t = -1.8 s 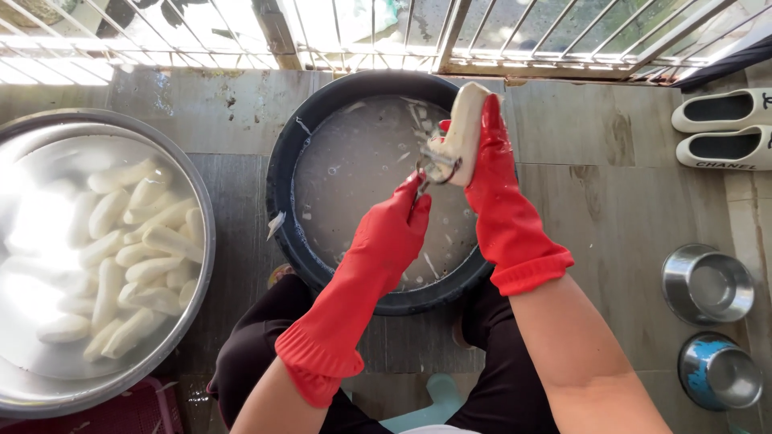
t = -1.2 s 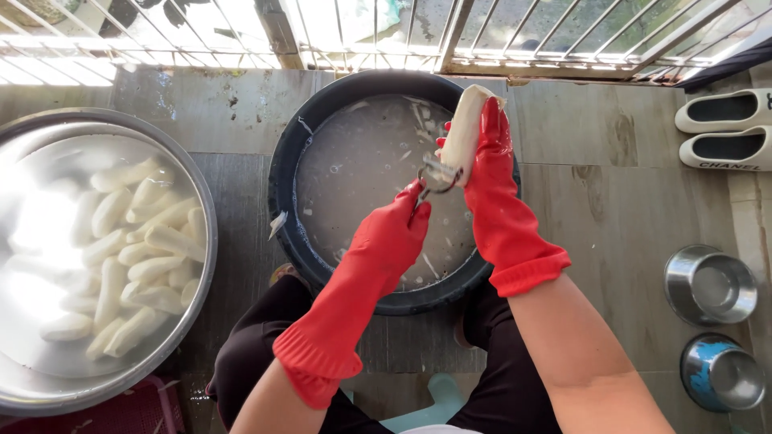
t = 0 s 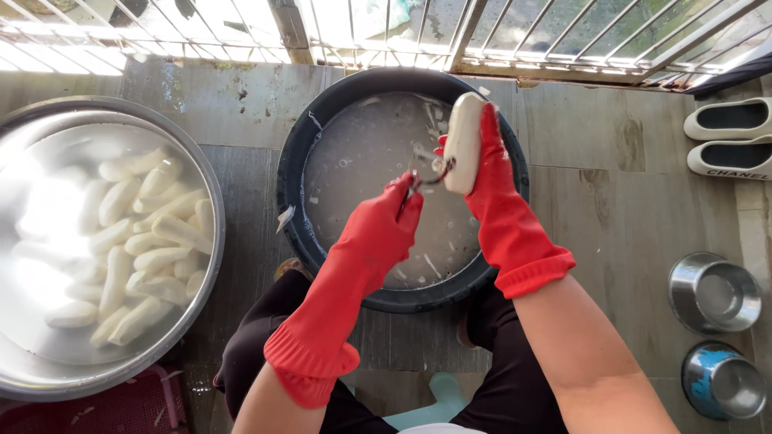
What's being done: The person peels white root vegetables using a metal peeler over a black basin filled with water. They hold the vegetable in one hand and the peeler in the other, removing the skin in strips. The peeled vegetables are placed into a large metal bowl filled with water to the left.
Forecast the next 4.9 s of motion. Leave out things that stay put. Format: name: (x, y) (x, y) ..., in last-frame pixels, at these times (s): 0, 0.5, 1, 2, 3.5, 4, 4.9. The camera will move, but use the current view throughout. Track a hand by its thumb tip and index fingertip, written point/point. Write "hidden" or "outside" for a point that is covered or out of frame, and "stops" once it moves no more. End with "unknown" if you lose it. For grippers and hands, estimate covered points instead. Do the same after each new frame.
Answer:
white root vegetable: (463, 142) (469, 150) (459, 184) (452, 190) (464, 182) (483, 155) (455, 175)
metal Y-peeler: (428, 176) (418, 205) (438, 195) (450, 211) (427, 253) (417, 226) (443, 198)
left hand: (418, 197)/(414, 181) (409, 231)/(405, 209) (429, 232)/(421, 206) (441, 249)/(425, 214) (418, 277)/(416, 250) (411, 253)/(404, 224) (438, 234)/(423, 203)
right hand: (491, 115)/(460, 123) (496, 127)/(468, 138) (473, 148)/(449, 158) (452, 186)/(445, 170) (492, 160)/(454, 161) (505, 169)/(476, 148) (479, 185)/(432, 170)

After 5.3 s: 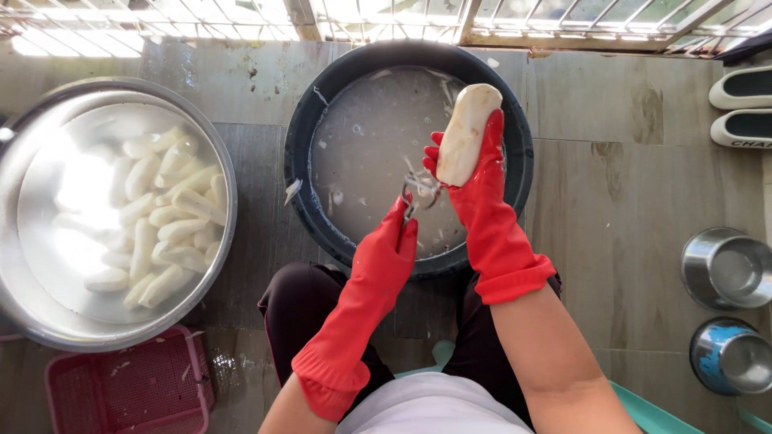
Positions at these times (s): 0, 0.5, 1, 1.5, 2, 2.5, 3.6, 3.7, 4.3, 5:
white root vegetable: (466, 134) (460, 134) (459, 139) (462, 138) (455, 138) (461, 134) (446, 147) (446, 141) (435, 148) (441, 142)
metal Y-peeler: (419, 194) (415, 188) (419, 205) (421, 196) (426, 173) (407, 191) (413, 196) (407, 200) (418, 135) (428, 163)
left hand: (415, 222)/(405, 190) (413, 216)/(404, 182) (415, 228)/(407, 197) (415, 226)/(407, 194) (422, 207)/(408, 174) (405, 222)/(396, 190) (409, 225)/(401, 194) (399, 223)/(396, 201) (408, 176)/(400, 142) (424, 196)/(408, 163)
right hand: (494, 167)/(442, 148) (483, 130)/(461, 131) (488, 126)/(453, 112) (485, 132)/(453, 121) (472, 136)/(438, 128) (490, 122)/(455, 120) (438, 206)/(447, 202) (468, 122)/(436, 130) (450, 145)/(425, 134) (465, 129)/(432, 125)

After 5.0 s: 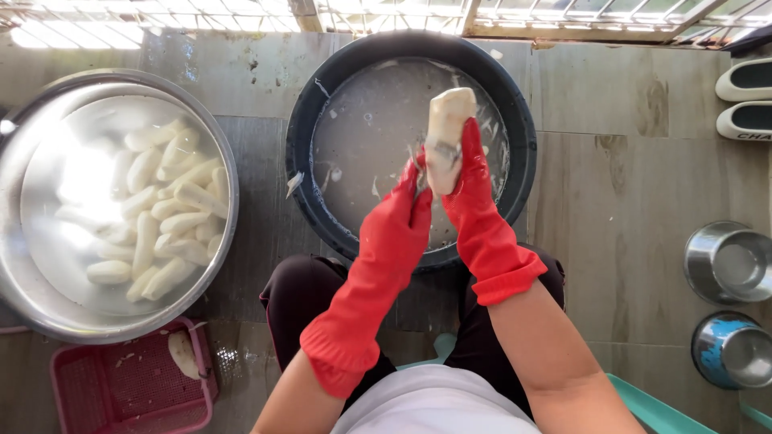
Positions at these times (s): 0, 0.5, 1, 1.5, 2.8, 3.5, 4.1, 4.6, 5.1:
white root vegetable: (448, 139) (456, 151) (464, 165) (469, 157) (465, 153) (472, 159) (474, 157) (471, 159) (468, 149)
metal Y-peeler: (434, 159) (434, 145) (426, 194) (426, 215) (412, 201) (408, 210) (410, 190) (427, 192) (413, 173)
left hand: (430, 192)/(414, 159) (426, 186)/(414, 156) (422, 229)/(410, 195) (422, 244)/(416, 212) (411, 234)/(403, 201) (402, 232)/(399, 199) (399, 222)/(399, 193) (404, 215)/(409, 192) (405, 206)/(401, 174)
right hand: (472, 125)/(438, 122) (483, 144)/(446, 140) (497, 153)/(453, 152) (498, 138)/(455, 133) (491, 142)/(457, 146) (494, 141)/(469, 153) (501, 144)/(473, 153) (501, 137)/(468, 148) (492, 135)/(458, 138)

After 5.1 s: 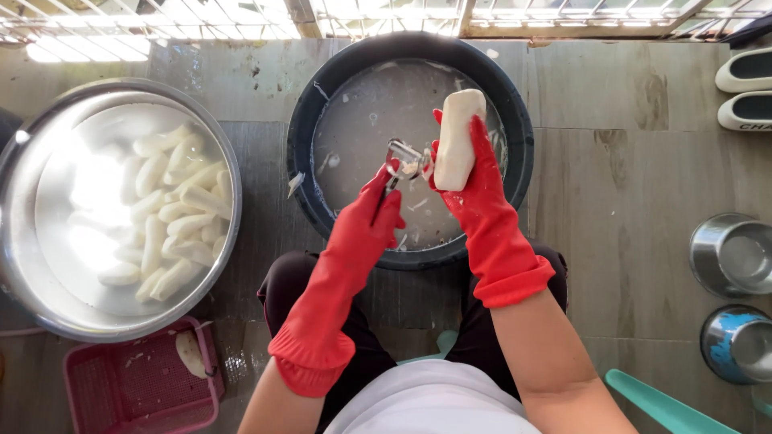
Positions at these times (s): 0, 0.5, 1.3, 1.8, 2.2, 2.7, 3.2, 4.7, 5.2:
white root vegetable: (457, 140) (443, 149) (461, 144) (459, 145) (433, 162) (452, 145) (439, 153) (443, 142) (442, 140)
metal Y-peeler: (403, 164) (423, 143) (422, 206) (421, 203) (418, 134) (403, 210) (411, 172) (432, 130) (387, 180)
left hand: (395, 196)/(392, 166) (416, 179)/(404, 150) (416, 226)/(408, 200) (414, 222)/(404, 199) (411, 172)/(397, 141) (396, 234)/(391, 208) (407, 205)/(396, 180) (419, 167)/(412, 139) (389, 207)/(387, 189)
right hand: (479, 125)/(448, 130) (459, 136)/(433, 129) (474, 148)/(445, 132) (487, 125)/(453, 128) (456, 130)/(421, 140) (480, 122)/(444, 124) (462, 135)/(433, 132) (458, 137)/(430, 124) (430, 148)/(441, 121)

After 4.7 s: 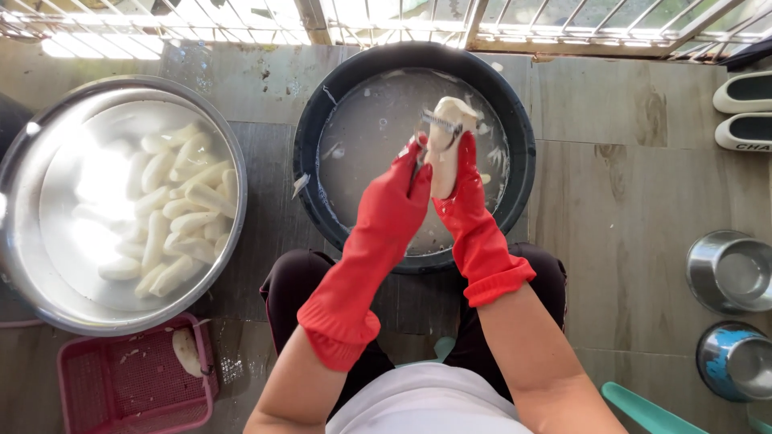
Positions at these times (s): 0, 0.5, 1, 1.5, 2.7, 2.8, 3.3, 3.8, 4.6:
white root vegetable: (446, 147) (446, 145) (440, 154) (433, 145) (432, 153) (433, 153) (427, 160) (425, 163) (435, 161)
metal Y-peeler: (437, 134) (391, 182) (413, 141) (423, 145) (393, 143) (382, 137) (408, 161) (413, 159) (392, 145)
left hand: (423, 170)/(417, 142) (392, 209)/(391, 191) (395, 142)/(402, 162) (416, 127)/(386, 156) (399, 129)/(371, 145) (386, 124)/(360, 145) (410, 148)/(382, 154) (413, 147)/(379, 157) (390, 134)/(363, 150)
right hand: (462, 142)/(434, 130) (434, 152)/(446, 127) (417, 184)/(441, 136) (407, 174)/(427, 126) (413, 177)/(427, 133) (414, 176)/(426, 132) (413, 176)/(423, 134) (420, 179)/(427, 139) (417, 182)/(428, 130)

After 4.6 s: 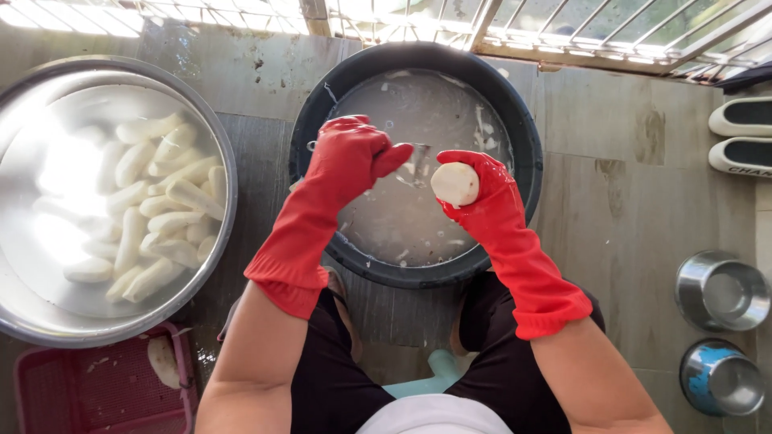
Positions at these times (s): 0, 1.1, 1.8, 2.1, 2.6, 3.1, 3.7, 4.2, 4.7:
white root vegetable: (455, 184) (444, 201) (431, 203) (429, 194) (436, 188) (434, 183) (440, 174) (452, 150) (485, 133)
metal Y-peeler: (409, 164) (423, 160) (387, 163) (410, 183) (385, 162) (416, 172) (407, 130) (396, 127) (454, 157)
left hand: (408, 152)/(376, 167) (416, 134)/(391, 156) (387, 141)/(372, 153) (400, 159)/(390, 168) (380, 134)/(363, 153) (405, 139)/(382, 162) (411, 133)/(414, 145) (442, 160)/(437, 132) (484, 177)/(448, 129)
right hand: (434, 205)/(449, 151) (422, 221)/(433, 151) (421, 226)/(432, 178) (428, 216)/(443, 171) (442, 200)/(459, 158) (446, 179)/(459, 143) (450, 156)/(456, 133) (456, 150)/(499, 121) (487, 126)/(489, 92)

